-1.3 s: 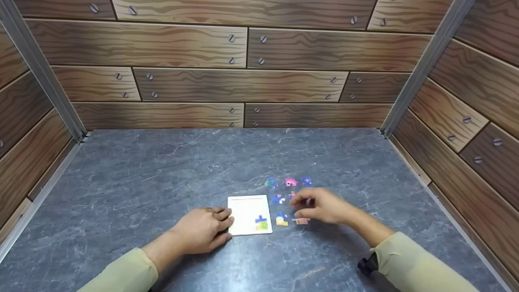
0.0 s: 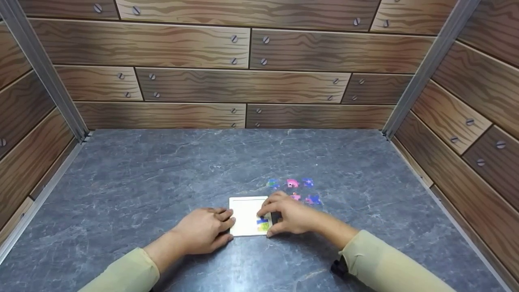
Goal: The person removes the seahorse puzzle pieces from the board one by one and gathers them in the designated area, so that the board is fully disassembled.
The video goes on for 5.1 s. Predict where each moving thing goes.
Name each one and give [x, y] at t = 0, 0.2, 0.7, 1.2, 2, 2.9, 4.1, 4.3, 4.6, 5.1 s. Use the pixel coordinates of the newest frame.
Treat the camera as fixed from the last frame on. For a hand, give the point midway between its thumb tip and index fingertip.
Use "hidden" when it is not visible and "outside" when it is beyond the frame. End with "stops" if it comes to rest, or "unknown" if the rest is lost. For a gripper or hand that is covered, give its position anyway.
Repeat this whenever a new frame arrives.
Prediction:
blue and yellow-green puzzle piece: [263, 225] [263, 225] [263, 225] [263, 225] [264, 225] [272, 216] [319, 214] stops
right hand: [269, 228] [269, 228] [270, 229] [271, 228] [271, 229] [279, 218] [323, 216] stops

